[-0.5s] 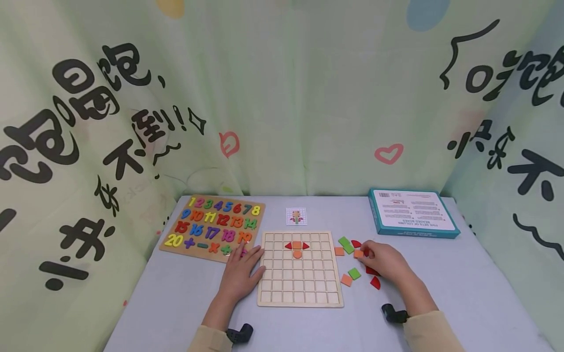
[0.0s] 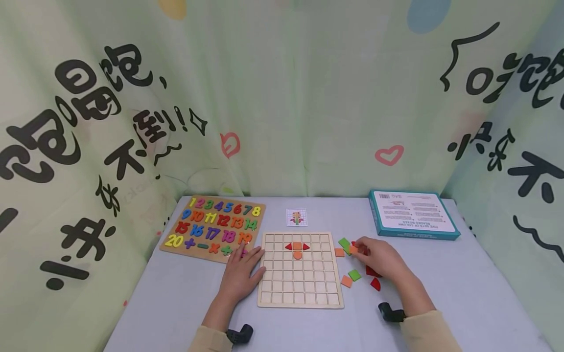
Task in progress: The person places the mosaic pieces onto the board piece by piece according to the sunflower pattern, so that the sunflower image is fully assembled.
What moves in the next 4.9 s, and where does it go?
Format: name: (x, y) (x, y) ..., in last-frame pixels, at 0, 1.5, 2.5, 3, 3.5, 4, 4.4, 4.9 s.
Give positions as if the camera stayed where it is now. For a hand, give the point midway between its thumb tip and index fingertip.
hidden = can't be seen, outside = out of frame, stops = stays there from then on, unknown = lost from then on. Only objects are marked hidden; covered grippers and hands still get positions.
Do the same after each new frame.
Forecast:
orange square tile: (353, 249) (289, 254) stops
right hand: (358, 251) (296, 253) (296, 253) (296, 252) (306, 250) (349, 248) (356, 270) (357, 271)

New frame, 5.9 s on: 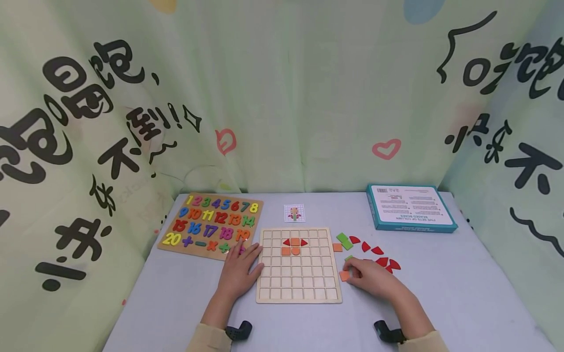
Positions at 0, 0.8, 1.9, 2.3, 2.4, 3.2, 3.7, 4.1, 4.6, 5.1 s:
orange square tile: (345, 276) (339, 258) (309, 249) stops
right hand: (349, 275) (343, 258) (315, 247) (314, 248) (313, 248) (314, 248) (313, 248) (315, 245) (358, 235) (391, 264)

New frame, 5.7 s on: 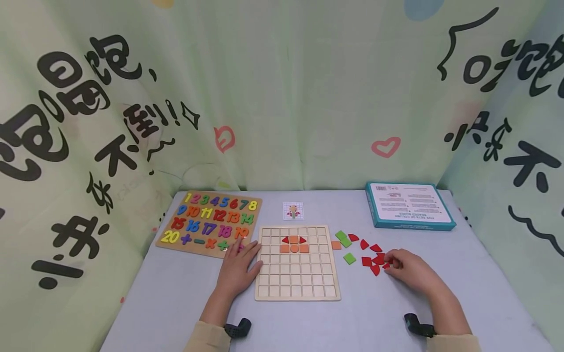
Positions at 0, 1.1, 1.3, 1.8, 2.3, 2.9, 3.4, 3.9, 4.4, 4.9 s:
red triangle tile: (387, 266) (385, 259) (374, 255) (339, 248) (306, 252) (287, 255) stops
right hand: (388, 265) (387, 262) (375, 257) (343, 249) (311, 251) (293, 255) stops

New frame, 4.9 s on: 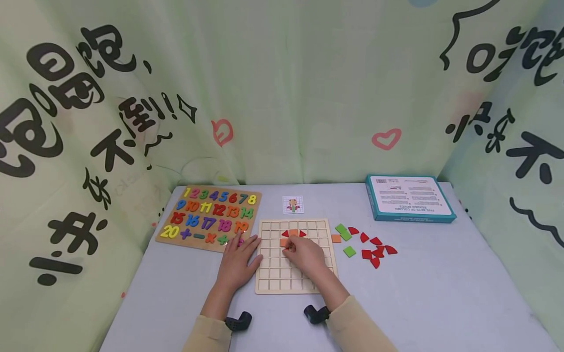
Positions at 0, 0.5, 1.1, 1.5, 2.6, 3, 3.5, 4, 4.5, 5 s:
orange square tile: (336, 239) (336, 239) (336, 239) (336, 239) (336, 239) (336, 238) (336, 238) (328, 234) (305, 246) (296, 253)
right hand: (292, 249) (292, 247) (331, 236) (375, 239) (347, 237) (344, 237) (344, 237) (336, 234) (314, 246) (305, 250)

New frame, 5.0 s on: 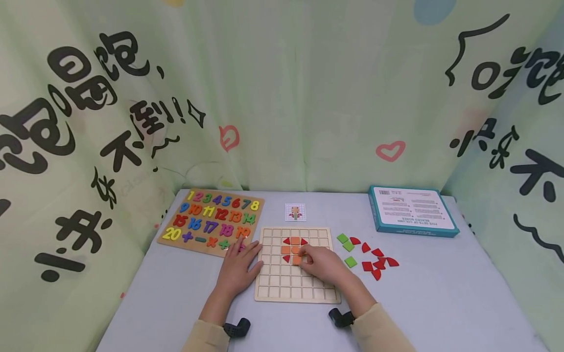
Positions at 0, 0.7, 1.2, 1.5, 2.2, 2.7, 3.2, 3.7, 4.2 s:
right hand: (306, 258) (305, 259) (304, 257) (309, 256) (374, 251) (394, 261) (388, 259) (387, 259) (385, 255)

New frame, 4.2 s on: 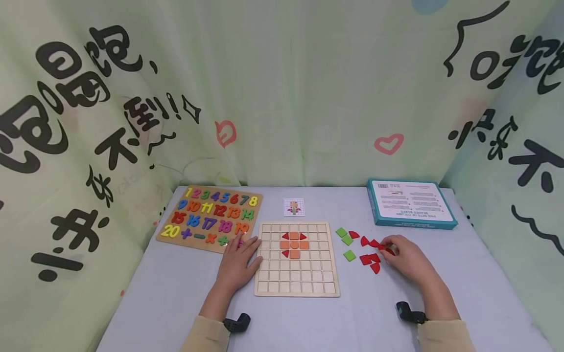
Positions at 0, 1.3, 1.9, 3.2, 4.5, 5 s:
red triangle tile: (382, 247) (324, 248) (308, 252) (304, 253) stops
right hand: (384, 249) (330, 249) (315, 253) (310, 254) (373, 247) (392, 250)

